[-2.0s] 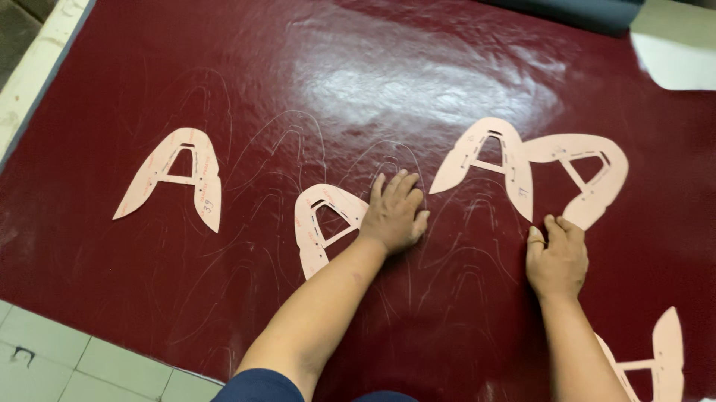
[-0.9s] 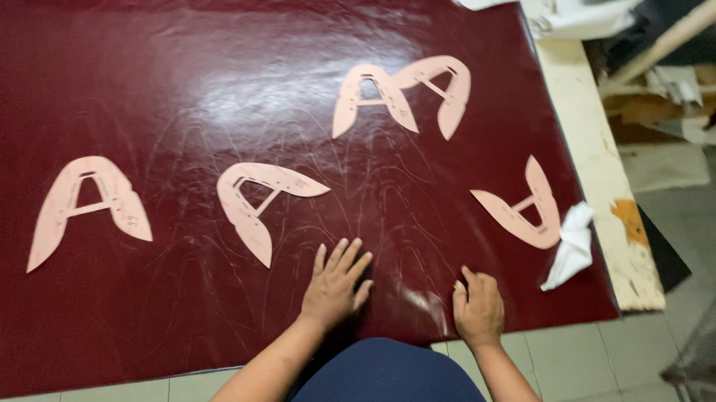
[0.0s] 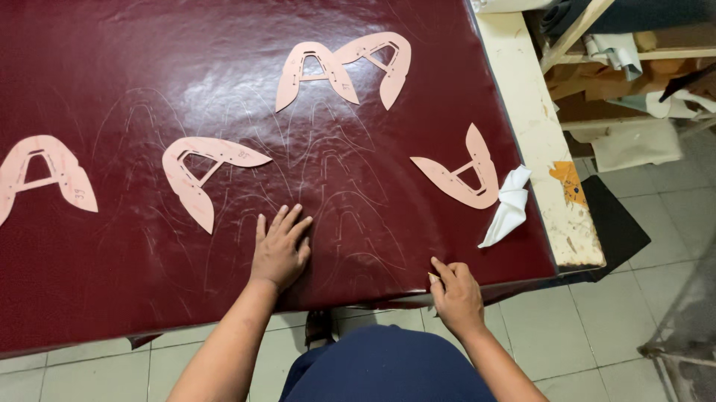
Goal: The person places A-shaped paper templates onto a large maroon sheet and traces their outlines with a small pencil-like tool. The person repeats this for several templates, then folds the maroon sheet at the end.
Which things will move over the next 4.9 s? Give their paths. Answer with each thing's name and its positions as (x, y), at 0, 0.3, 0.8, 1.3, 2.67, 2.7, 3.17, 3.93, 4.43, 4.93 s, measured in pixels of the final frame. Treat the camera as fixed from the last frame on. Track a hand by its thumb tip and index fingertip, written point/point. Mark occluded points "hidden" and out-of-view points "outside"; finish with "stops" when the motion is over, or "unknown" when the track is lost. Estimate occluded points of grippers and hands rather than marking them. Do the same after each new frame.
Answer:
large glossy maroon sheet: (252, 168) (252, 168) (252, 168) (291, 169) (276, 131) (275, 131) (280, 134) (276, 159) (275, 141) (258, 151)
pink A-shaped paper template: (463, 171) (463, 171) (463, 171) (463, 171) (371, 48) (368, 46) (381, 57) (381, 57) (348, 27) (320, 10)
knotted white cloth: (508, 205) (508, 205) (508, 205) (508, 205) (379, 91) (378, 89) (386, 103) (386, 103) (336, 87) hidden
left hand: (306, 241)/(307, 217) (332, 249)/(314, 223) (345, 253)/(329, 224) (343, 246)/(326, 219) (294, 149)/(266, 129) (293, 148)/(265, 129) (287, 180)/(265, 161) (182, 196)/(170, 202) unknown
right hand: (431, 278)/(432, 260) (437, 281)/(436, 261) (517, 266)/(527, 254) (552, 269)/(543, 278) (497, 134)/(510, 133) (496, 141)/(514, 139) (552, 271)/(565, 272) (535, 275)/(536, 283) (523, 87)/(516, 83) (428, 147)/(451, 126)

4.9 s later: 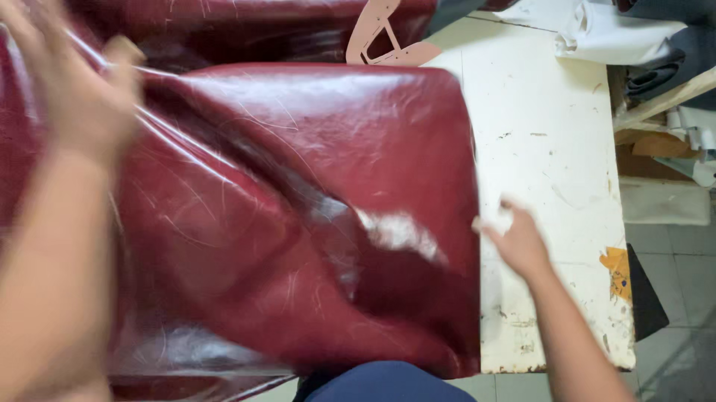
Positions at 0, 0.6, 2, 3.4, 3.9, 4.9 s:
large glossy maroon sheet: (287, 205) (261, 213) (258, 208) (264, 231) (265, 237) (286, 239)
right hand: (477, 222)/(506, 200) (469, 290)/(461, 276) (507, 281)/(519, 271) (524, 289)/(534, 287) (523, 291)/(536, 290) (527, 298)/(541, 299)

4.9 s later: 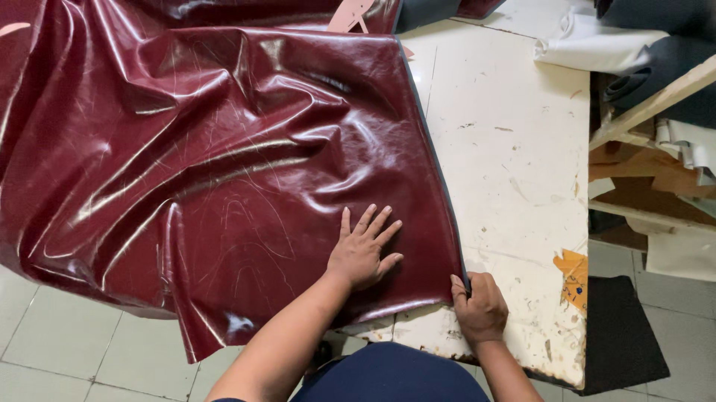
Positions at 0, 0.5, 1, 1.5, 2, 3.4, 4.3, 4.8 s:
large glossy maroon sheet: (218, 173) (219, 178) (207, 177) (203, 176) (210, 178) stops
small pencil-like tool: (468, 287) (482, 279) (342, 252) (465, 249) stops
left hand: (399, 258)/(398, 222) (314, 262)/(298, 231) (298, 267)/(284, 236) stops
right hand: (453, 278)/(467, 282) (458, 274)/(471, 268) (344, 260)/(342, 236) (453, 243)/(462, 229) (455, 247)/(462, 235) (459, 248)/(463, 236) (457, 247)/(462, 235) (453, 245)/(461, 235)

